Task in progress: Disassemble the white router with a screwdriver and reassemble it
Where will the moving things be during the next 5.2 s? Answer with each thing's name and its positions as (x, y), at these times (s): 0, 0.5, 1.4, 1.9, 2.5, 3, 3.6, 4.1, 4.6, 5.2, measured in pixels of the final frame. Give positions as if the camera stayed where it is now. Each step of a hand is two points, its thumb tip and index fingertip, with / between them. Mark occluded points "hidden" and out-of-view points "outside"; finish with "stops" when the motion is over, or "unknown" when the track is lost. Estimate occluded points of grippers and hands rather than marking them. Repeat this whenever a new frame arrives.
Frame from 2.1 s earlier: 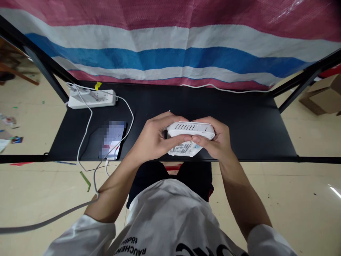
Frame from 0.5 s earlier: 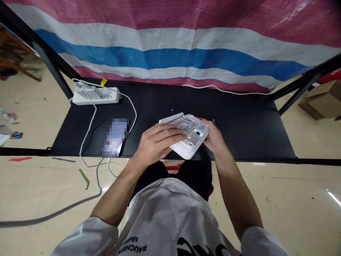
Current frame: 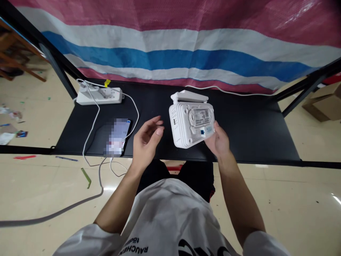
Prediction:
white router: (192, 121) (191, 131) (196, 131) (193, 133) (182, 135) (174, 130) (177, 129) stops
screwdriver with blue and red handle: hidden hidden hidden hidden hidden (220, 130) (223, 132) (190, 146) (203, 153) (195, 157)
left hand: (163, 129)/(161, 118) (179, 139)/(172, 124) (200, 138)/(205, 113) (197, 133)/(193, 118) (194, 120)/(195, 108) (179, 145)/(184, 131) (182, 143)/(187, 130) (186, 137)/(188, 143) (181, 154)/(192, 148) (186, 158)/(185, 157)
right hand: (214, 121)/(203, 119) (219, 121)/(203, 117) (198, 137)/(208, 121) (204, 135)/(219, 115) (199, 121)/(205, 114) (200, 133)/(198, 130) (218, 133)/(218, 133) (189, 152)/(186, 147) (194, 155)/(192, 148) (191, 160)/(187, 155)

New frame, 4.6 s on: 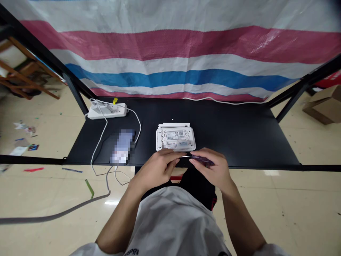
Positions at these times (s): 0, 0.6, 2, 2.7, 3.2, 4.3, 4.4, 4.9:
screwdriver with blue and red handle: (197, 159) (191, 163) (219, 132) (217, 130) stops
left hand: (179, 161)/(189, 155) (184, 165)/(184, 164) (170, 152)/(162, 133) (170, 152)/(156, 130) (170, 153)/(157, 130) (170, 152)/(161, 131) stops
right hand: (191, 161)/(189, 155) (189, 166)/(185, 162) (217, 134)/(214, 132) (192, 125)/(191, 126) (159, 131)/(158, 134) (207, 136)/(207, 134) (206, 137)/(205, 135) (201, 130)/(199, 130)

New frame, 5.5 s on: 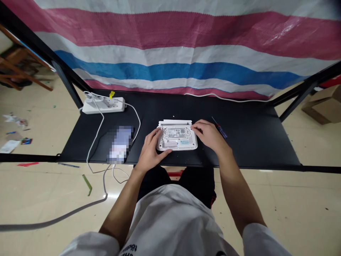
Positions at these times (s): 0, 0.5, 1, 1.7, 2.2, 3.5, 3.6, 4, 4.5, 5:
screwdriver with blue and red handle: (220, 128) (220, 128) (220, 128) (220, 128) (220, 128) (220, 128) (220, 128) (219, 128) (202, 127) (167, 120)
right hand: (193, 128)/(188, 130) (209, 135)/(206, 132) (205, 138)/(203, 140) (197, 139)/(199, 143) (206, 136)/(207, 132) (162, 144)/(161, 150) (162, 144)/(161, 149) (211, 126)/(211, 123) (201, 129)/(202, 125) (167, 124)/(166, 111)

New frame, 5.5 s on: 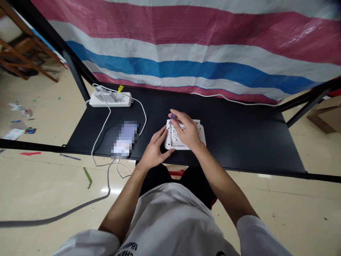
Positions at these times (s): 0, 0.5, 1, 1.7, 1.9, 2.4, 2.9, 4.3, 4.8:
screwdriver with blue and red handle: (173, 118) (174, 120) (175, 123) (186, 118) (215, 119) (214, 121) (210, 120) stops
right hand: (173, 121)/(168, 111) (168, 122)/(172, 115) (167, 123)/(171, 117) (184, 119)/(188, 109) (212, 117)/(220, 108) (209, 121)/(217, 113) (207, 124)/(211, 116) (205, 122)/(207, 117) (205, 122)/(206, 115)

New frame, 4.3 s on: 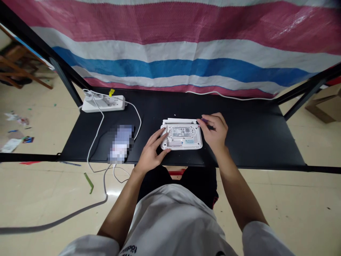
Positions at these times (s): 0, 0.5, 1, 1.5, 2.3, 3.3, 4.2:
screwdriver with blue and red handle: (204, 122) (202, 119) (204, 121) (201, 121) (205, 120) (216, 127) (211, 138)
right hand: (199, 122)/(201, 116) (200, 122)/(201, 115) (201, 123)/(204, 115) (200, 124)/(201, 116) (201, 121)/(203, 116) (213, 128)/(221, 119) (206, 141)/(210, 135)

